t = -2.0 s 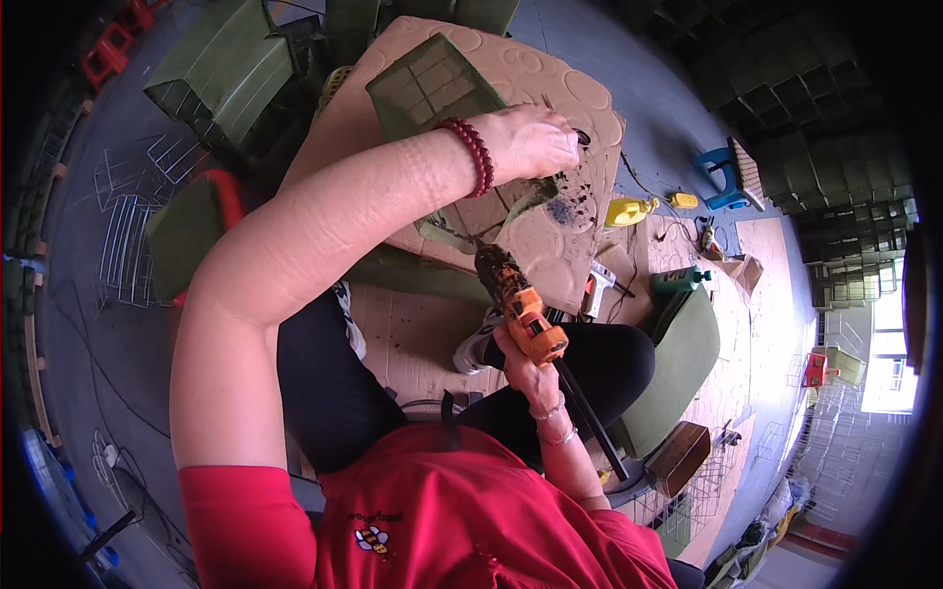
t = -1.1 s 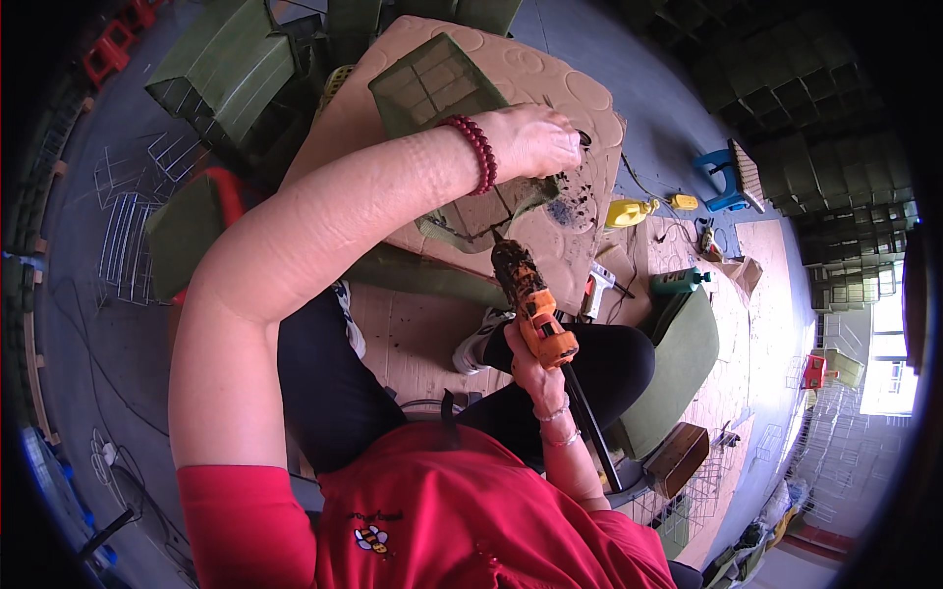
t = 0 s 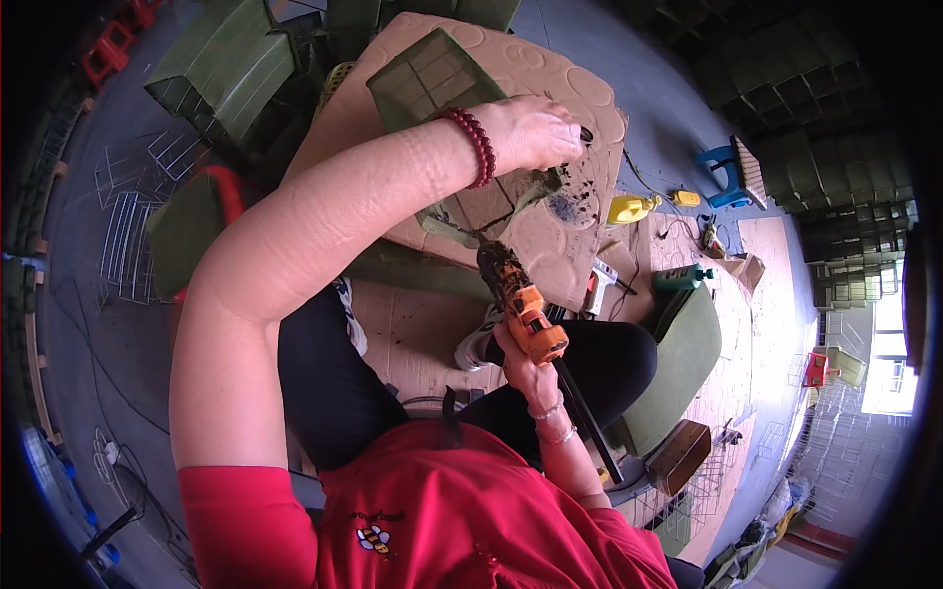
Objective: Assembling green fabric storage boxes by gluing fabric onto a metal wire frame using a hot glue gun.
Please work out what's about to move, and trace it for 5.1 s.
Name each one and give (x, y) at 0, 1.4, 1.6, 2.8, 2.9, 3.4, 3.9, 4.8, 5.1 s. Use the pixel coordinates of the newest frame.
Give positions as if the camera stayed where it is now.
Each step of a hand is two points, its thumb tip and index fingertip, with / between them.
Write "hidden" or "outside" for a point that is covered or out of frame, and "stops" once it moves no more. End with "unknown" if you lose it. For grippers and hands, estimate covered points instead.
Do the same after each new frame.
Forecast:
green fabric box on wire frame: (457, 121) (458, 120) (459, 121) (454, 120) (453, 120) (454, 126) (452, 127) (432, 127) (403, 91)
orange hot glue gun: (525, 305) (556, 292) (563, 291) (542, 295) (540, 297) (525, 303) (519, 301) (581, 292) (580, 252)
left hand: (540, 156)/(550, 149) (542, 160)/(552, 149) (540, 161)/(551, 149) (537, 158)/(547, 143) (535, 153)/(546, 140) (528, 149)/(536, 132) (529, 148)/(533, 131) (487, 81)/(488, 68) (425, 32)/(427, 21)
right hand: (492, 332)/(503, 324) (521, 319)/(528, 309) (525, 316)/(533, 305) (509, 318)/(519, 311) (505, 321)/(518, 316) (489, 330)/(504, 322) (486, 330)/(497, 323) (552, 314)/(551, 300) (589, 241)/(568, 240)

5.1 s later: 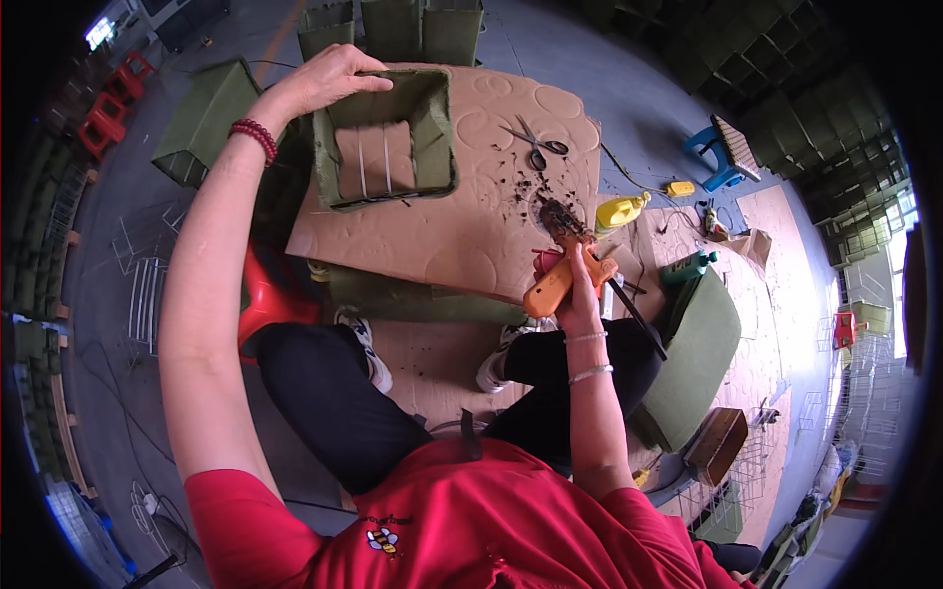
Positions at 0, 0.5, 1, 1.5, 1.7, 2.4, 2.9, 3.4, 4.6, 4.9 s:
green fabric box on wire frame: (386, 140) (396, 165) (393, 162) (401, 157) stops
orange hot glue gun: (572, 258) (568, 237) (567, 251) stops
left hand: (389, 87)/(390, 76) (399, 104)/(398, 90) (347, 54)/(353, 45) (446, 275)/(469, 253) (450, 300)/(474, 282) (452, 313)/(467, 299) (549, 278)/(558, 224) (521, 290)/(514, 145) (380, 192)/(386, 170) (397, 177)/(400, 167)
right hand: (579, 246)/(560, 249) (569, 230)/(568, 255) (498, 245)/(501, 243) (641, 185)/(625, 188) (662, 225)/(658, 229) (635, 210)/(635, 221) (622, 154)/(604, 142) (550, 280)/(517, 206) (424, 203)/(409, 169) (414, 182)/(416, 179)

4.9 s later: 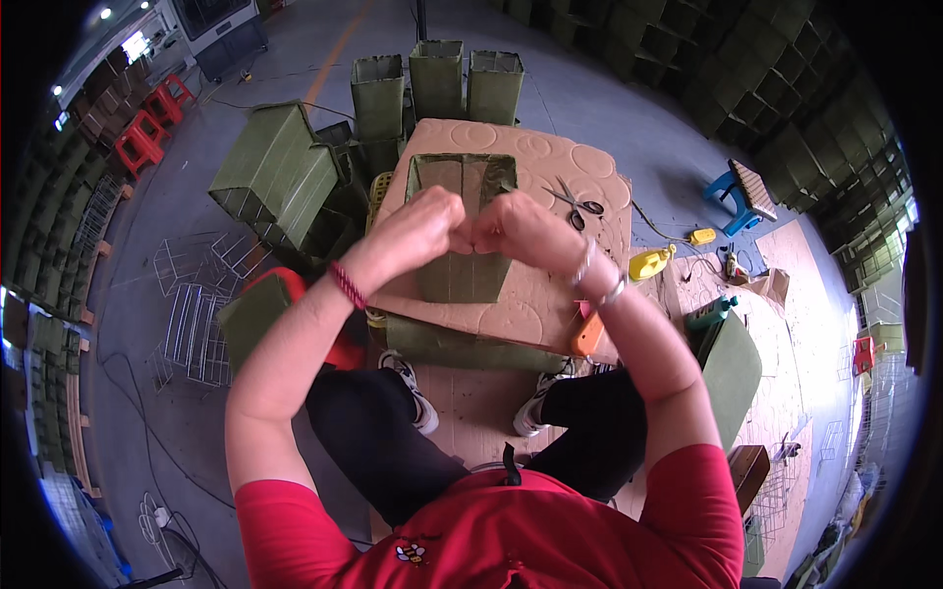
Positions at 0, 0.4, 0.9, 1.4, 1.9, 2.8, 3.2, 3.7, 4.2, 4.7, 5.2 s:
green fabric box on wire frame: (461, 224) (455, 228) (459, 221) (466, 217) (469, 215) (468, 217) (462, 219) (466, 217) (464, 218) (465, 215) (428, 237)
left hand: (463, 242)/(464, 233) (420, 261)/(426, 243) (434, 239)/(436, 232) (408, 273)/(416, 257) (425, 259)/(435, 243) (454, 262)/(456, 249) (407, 246)/(420, 230) (437, 249)/(444, 244) (417, 237)/(422, 230) (452, 256)/(455, 240) (367, 250)/(382, 228)
right hand: (479, 248)/(480, 245) (498, 287)/(484, 251) (469, 253)/(461, 228) (478, 256)/(463, 230) (474, 255)/(464, 236) (486, 251)/(483, 243) (480, 263)/(472, 244) (452, 266)/(462, 267) (470, 273)/(471, 252) (502, 228)/(504, 217) (546, 252)/(539, 229)

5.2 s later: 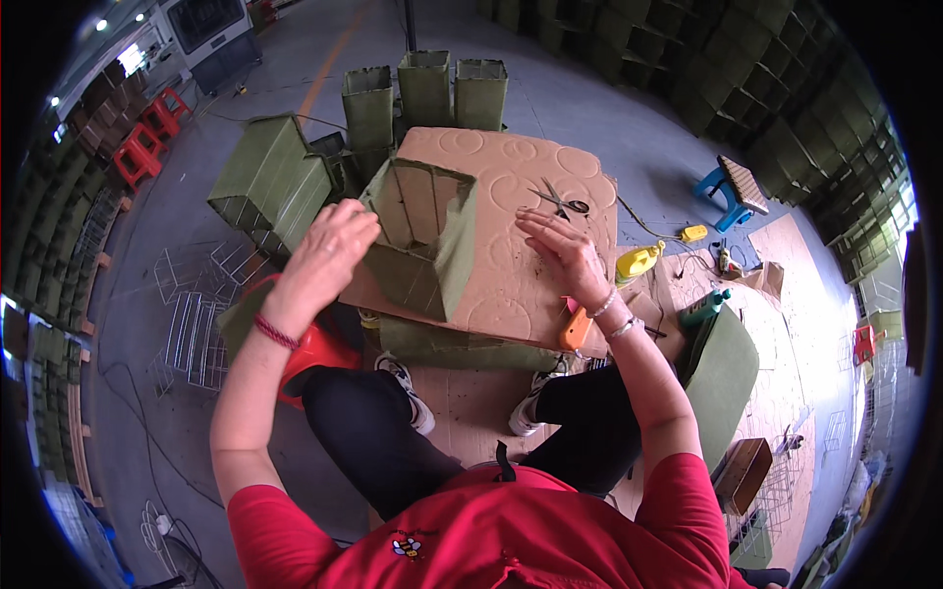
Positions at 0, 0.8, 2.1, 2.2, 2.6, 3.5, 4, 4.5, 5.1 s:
green fabric box on wire frame: (417, 236) (411, 228) (433, 224) (433, 226) (432, 223) (446, 227) (496, 270) (478, 253) (486, 261)
left hand: (358, 248)/(371, 227) (433, 277)/(435, 263) (444, 267)/(440, 250) (446, 268)/(443, 251) (449, 262)/(443, 249) (461, 295)/(446, 290) (498, 357)/(488, 361) (456, 336)/(454, 321) (456, 334)/(466, 310)
right hand: (529, 245)/(521, 223) (473, 249)/(462, 241) (489, 231)/(483, 217) (488, 238)/(482, 223) (483, 231)/(484, 224) (521, 241)/(522, 239) (549, 273)/(563, 259) (529, 267)/(542, 248) (506, 352)/(494, 328)

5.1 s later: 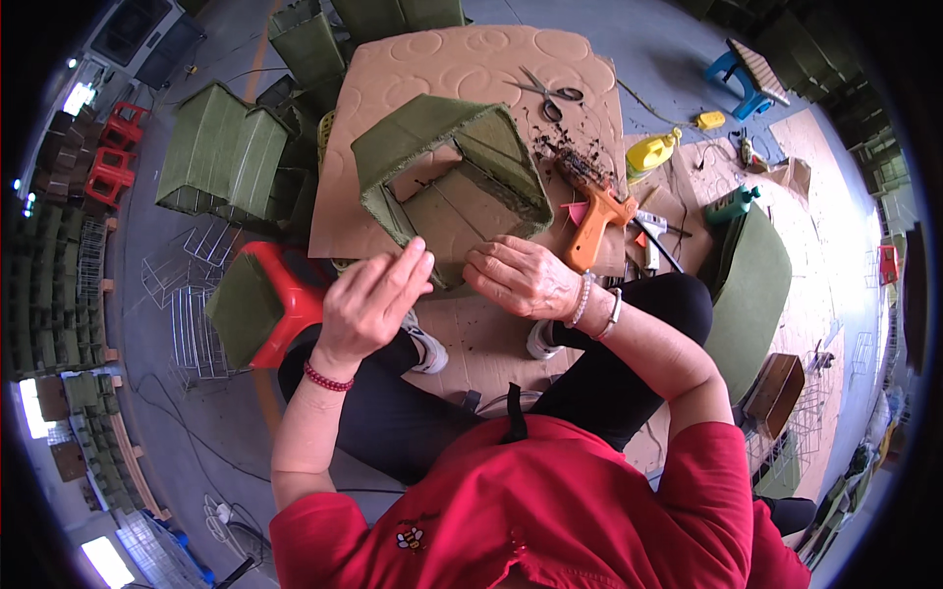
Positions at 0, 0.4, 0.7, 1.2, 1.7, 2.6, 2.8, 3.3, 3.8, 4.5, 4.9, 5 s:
green fabric box on wire frame: (446, 184) (439, 185) (435, 189) (451, 193) (449, 199) (427, 211) (436, 210) (434, 212) (436, 213) (446, 202) (468, 186) (454, 193)
left hand: (424, 284)/(427, 255) (417, 281)/(417, 262) (419, 286)/(417, 270) (444, 322)/(443, 311) (479, 313)/(480, 314) (454, 276)/(449, 266) (487, 334)/(478, 320) (459, 304)/(471, 314) (433, 316)/(446, 326) (419, 302)/(434, 321) (431, 263)/(424, 293) (428, 262)/(423, 290)
right hand: (494, 292)/(472, 266) (470, 313)/(459, 293) (518, 267)/(524, 253) (525, 242)/(523, 268) (528, 258)/(508, 284) (496, 284)/(479, 311) (498, 285)/(485, 307) (481, 300)/(479, 313) (485, 301)/(484, 320) (500, 285)/(507, 307) (484, 278)/(486, 303) (487, 275)/(483, 298)

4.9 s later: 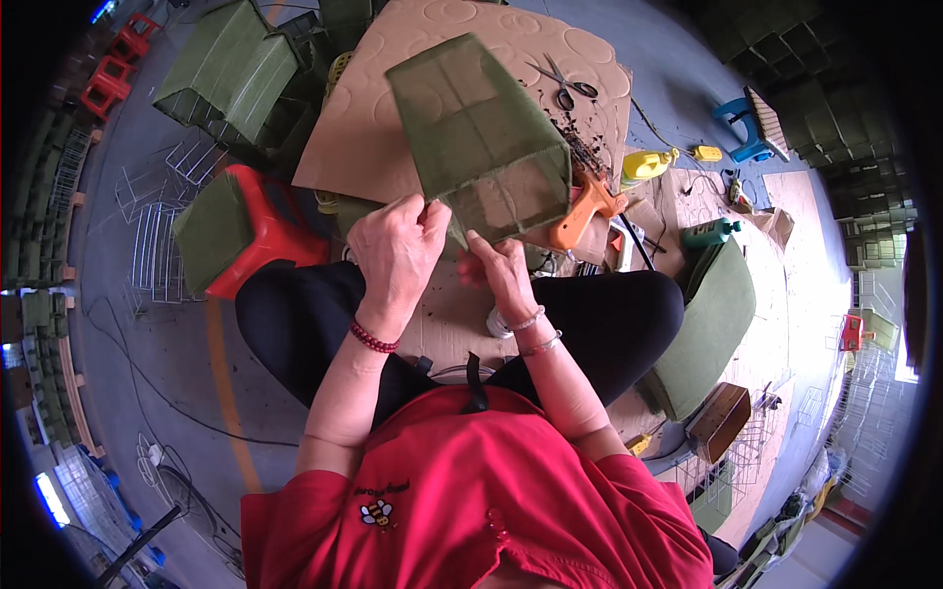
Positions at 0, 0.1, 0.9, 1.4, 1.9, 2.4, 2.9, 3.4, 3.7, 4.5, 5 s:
green fabric box on wire frame: (479, 140) (464, 143) (460, 148) (478, 137) (460, 125) (476, 109) (496, 118) (463, 90) (459, 110) (510, 131) (434, 73)
left hand: (428, 201)/(414, 230) (427, 199)/(414, 226) (410, 236)/(394, 262) (441, 169)/(424, 183) (474, 146)/(455, 152) (542, 140)/(546, 115) (459, 130)/(463, 110) (435, 33)/(428, 19) (429, 50)/(430, 38) (394, 105)/(410, 107) (448, 99)/(438, 96)
right hand: (470, 235)/(465, 261) (475, 231)/(464, 255) (493, 239)/(479, 250) (484, 218)/(462, 245) (496, 208)/(484, 230) (476, 204)/(467, 225) (539, 184)/(531, 195) (528, 146)/(536, 157) (516, 42)/(525, 25) (593, 88)/(581, 65) (533, 113)/(533, 68)

